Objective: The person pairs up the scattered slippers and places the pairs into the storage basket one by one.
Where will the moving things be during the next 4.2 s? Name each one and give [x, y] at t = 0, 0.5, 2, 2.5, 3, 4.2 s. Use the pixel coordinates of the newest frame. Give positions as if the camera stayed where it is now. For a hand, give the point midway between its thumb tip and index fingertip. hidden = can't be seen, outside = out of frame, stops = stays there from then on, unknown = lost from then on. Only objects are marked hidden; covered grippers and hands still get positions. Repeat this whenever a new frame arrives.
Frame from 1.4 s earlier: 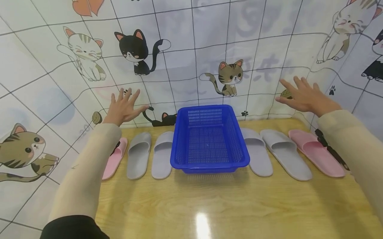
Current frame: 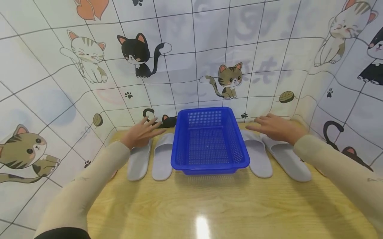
pale lavender slipper: [163, 157] [163, 157] [164, 154] [162, 150] [158, 144] [159, 125]
pale lavender slipper: [257, 154] [257, 154] [258, 154] [256, 149] [258, 137] [253, 118]
left hand: [161, 133] [166, 139] [170, 141] [166, 134] [159, 130] [152, 120]
right hand: [258, 128] [253, 133] [251, 141] [252, 135] [262, 124] [266, 112]

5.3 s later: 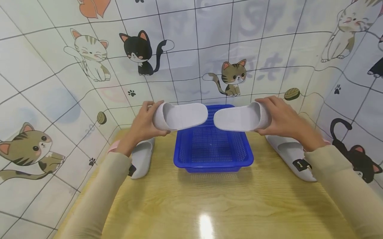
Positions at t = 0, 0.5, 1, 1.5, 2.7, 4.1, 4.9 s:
pale lavender slipper: [180, 116] [187, 122] [190, 128] [189, 129] [191, 129] [194, 130] [196, 131]
pale lavender slipper: [243, 118] [245, 122] [247, 128] [247, 129] [246, 128] [242, 129] [241, 131]
left hand: [169, 117] [173, 124] [176, 130] [176, 130] [178, 129] [180, 130] [182, 131]
right hand: [259, 117] [261, 121] [261, 127] [261, 127] [259, 127] [255, 128] [253, 129]

